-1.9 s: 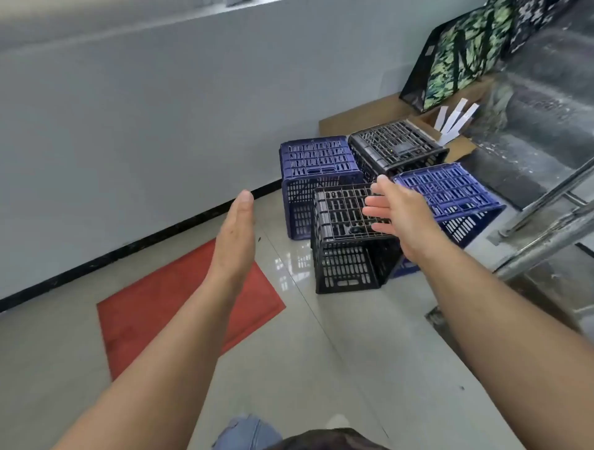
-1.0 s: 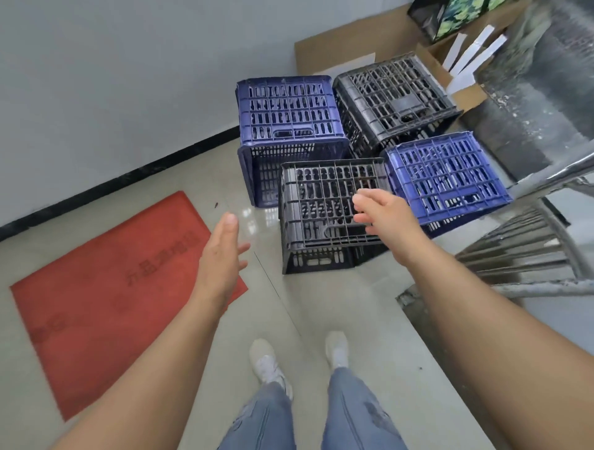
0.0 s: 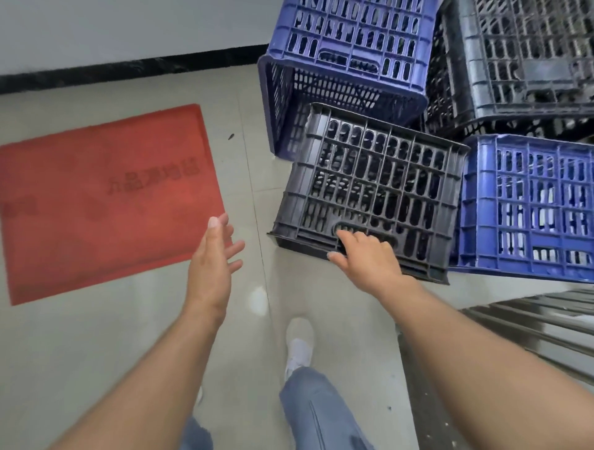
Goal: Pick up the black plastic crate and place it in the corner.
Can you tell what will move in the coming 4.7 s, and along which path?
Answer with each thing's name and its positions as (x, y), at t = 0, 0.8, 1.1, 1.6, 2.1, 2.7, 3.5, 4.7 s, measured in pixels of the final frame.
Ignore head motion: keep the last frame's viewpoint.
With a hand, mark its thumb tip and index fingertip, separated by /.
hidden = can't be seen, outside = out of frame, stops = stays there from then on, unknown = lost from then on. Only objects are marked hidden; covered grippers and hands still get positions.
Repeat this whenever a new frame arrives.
black plastic crate: (371, 190) (295, 218) (221, 242) (94, 247) outside outside outside outside
left hand: (209, 217)/(224, 209) (122, 234)/(147, 233) (18, 279)/(7, 294) outside outside outside outside outside
right hand: (329, 251)/(340, 232) (249, 176)/(273, 186) (180, 135)/(185, 173) outside/(17, 142) outside outside outside outside

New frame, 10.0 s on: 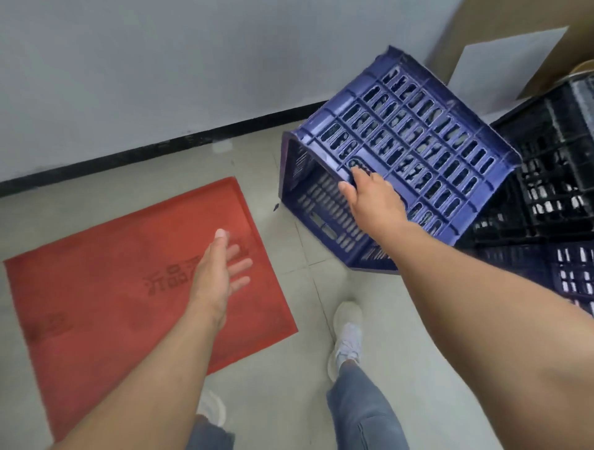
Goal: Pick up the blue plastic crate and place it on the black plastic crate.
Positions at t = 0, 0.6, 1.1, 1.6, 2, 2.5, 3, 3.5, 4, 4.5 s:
blue plastic crate: (390, 167) (317, 217) (138, 267) (116, 298) (140, 294) (119, 294) (104, 301) outside outside outside
left hand: (219, 230)/(229, 229) (86, 250)/(113, 246) outside/(13, 294) outside outside/(14, 324) outside/(8, 328) outside outside unknown
right hand: (342, 180)/(353, 176) (263, 183)/(289, 183) (139, 188)/(152, 218) (174, 238)/(173, 257) (207, 247)/(222, 255) (191, 246)/(193, 255) (181, 249)/(178, 262) (59, 278)/(60, 303) outside outside

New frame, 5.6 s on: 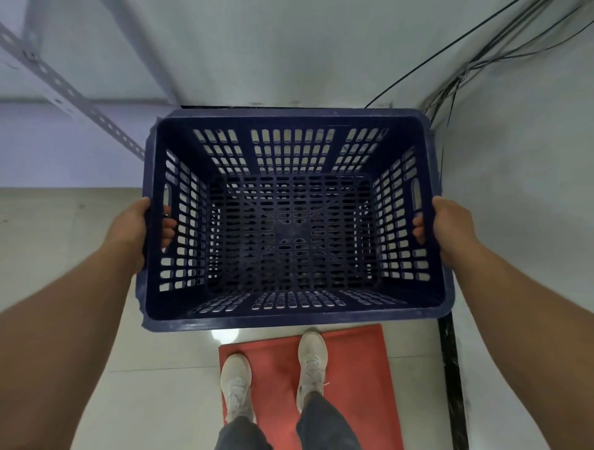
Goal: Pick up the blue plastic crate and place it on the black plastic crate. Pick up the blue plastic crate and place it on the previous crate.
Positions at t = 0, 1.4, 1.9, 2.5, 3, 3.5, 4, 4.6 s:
left hand: (149, 199)/(172, 212) (148, 213)/(170, 226) (178, 233)/(170, 219) (207, 376)/(206, 311) outside unknown
right hand: (432, 200)/(416, 205) (435, 210)/(420, 219) (387, 229)/(406, 227) (384, 420)/(392, 385) outside unknown

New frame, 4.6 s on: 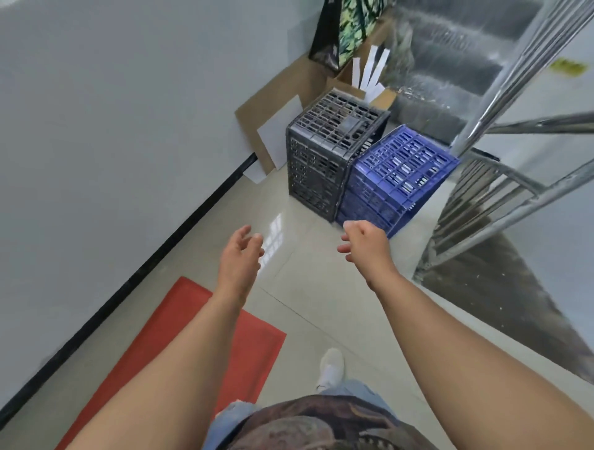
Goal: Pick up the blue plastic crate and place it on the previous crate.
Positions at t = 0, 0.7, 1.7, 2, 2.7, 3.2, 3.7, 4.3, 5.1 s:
blue plastic crate: (397, 181) (397, 181) (397, 181) (392, 175) (391, 181) (383, 208) (349, 238) (301, 251) (140, 399)
left hand: (258, 233)/(251, 222) (305, 149)/(296, 145) (392, 164)/(383, 164) (377, 178)/(370, 179) (362, 192)/(356, 194) (317, 226)/(312, 227) (246, 270)/(249, 268) (182, 327)/(191, 320) outside
right hand: (348, 223)/(341, 232) (377, 157)/(371, 158) (446, 168)/(434, 160) (433, 182)/(415, 178) (422, 196)/(410, 196) (373, 232)/(373, 226) (312, 248)/(318, 239) (252, 264)/(259, 255) (88, 373)/(101, 379)

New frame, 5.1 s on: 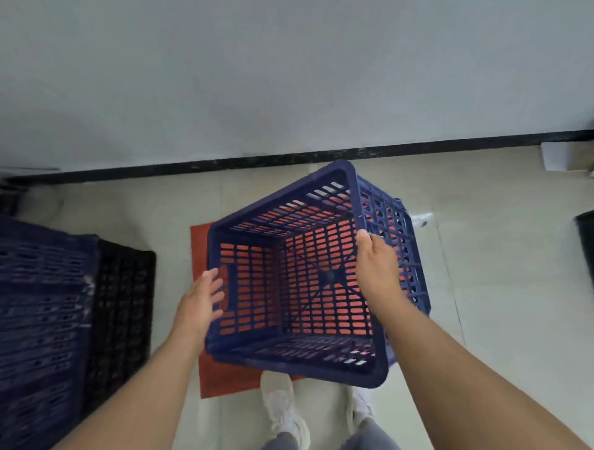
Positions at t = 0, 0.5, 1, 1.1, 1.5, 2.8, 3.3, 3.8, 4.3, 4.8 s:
blue plastic crate: (316, 276) (326, 267) (322, 267) (312, 266) (298, 268) (254, 319) outside outside hidden outside
left hand: (207, 270)/(215, 266) (215, 268)/(210, 266) (225, 260)/(233, 268) (213, 257)/(220, 264) (209, 268)/(220, 277) (78, 362)/(113, 369) outside unknown
right hand: (364, 228)/(353, 243) (410, 226)/(399, 237) (418, 230)/(410, 236) (406, 231)/(398, 237) (387, 242)/(376, 253) (391, 218)/(381, 234) (272, 120)/(273, 167) outside unknown

